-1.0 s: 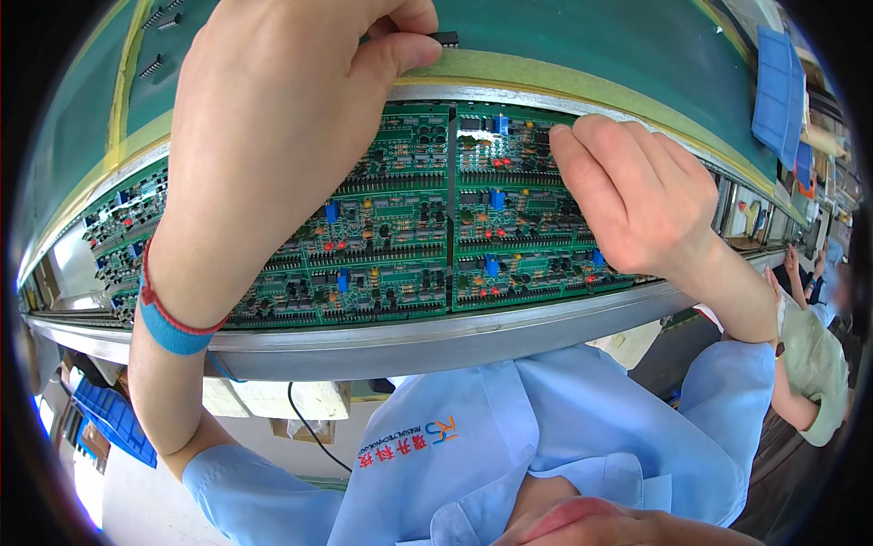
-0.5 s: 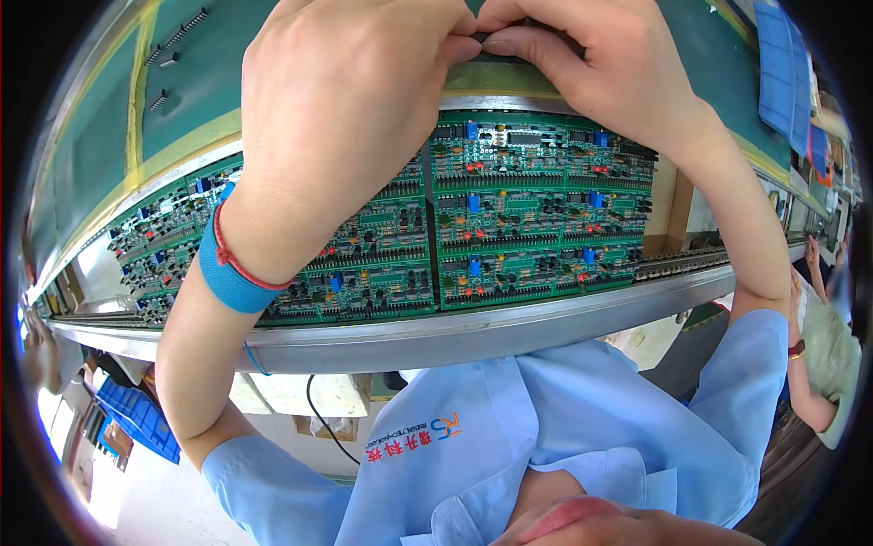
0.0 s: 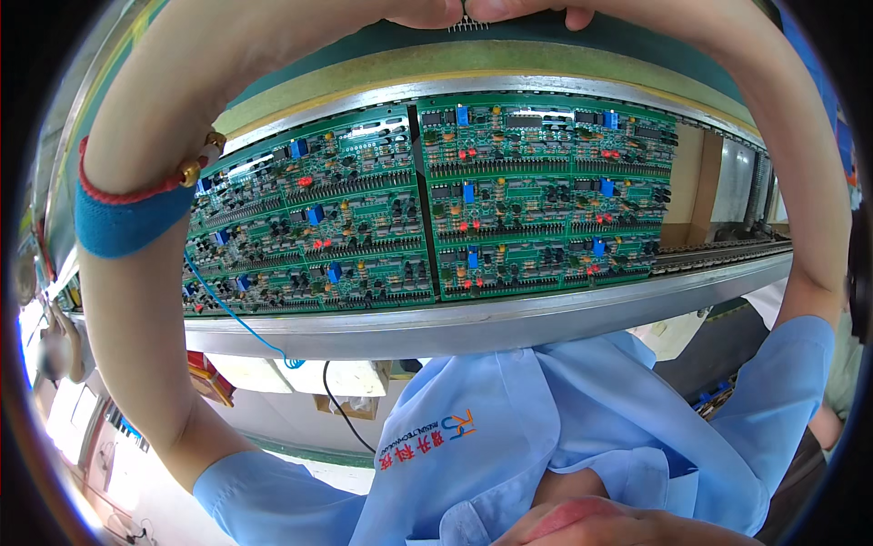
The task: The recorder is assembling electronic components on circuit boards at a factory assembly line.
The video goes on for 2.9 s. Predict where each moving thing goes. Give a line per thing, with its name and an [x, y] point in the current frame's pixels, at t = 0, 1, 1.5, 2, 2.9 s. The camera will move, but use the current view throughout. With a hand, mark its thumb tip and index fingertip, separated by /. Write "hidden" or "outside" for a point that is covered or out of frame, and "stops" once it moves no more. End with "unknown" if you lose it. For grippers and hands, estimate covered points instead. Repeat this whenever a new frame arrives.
black IC chip with metal pins: [468, 19] [466, 34] [472, 29] [479, 25] [538, 191]
left hand: [436, 29]/[405, 39] [425, 47]/[432, 18] [423, 35]/[448, 22] [413, 26]/[434, 6] [481, 326]/[484, 309]
right hand: [476, 8]/[509, 10] [507, 40]/[513, 18] [540, 65]/[532, 27] [523, 37]/[529, 17] [563, 199]/[561, 183]

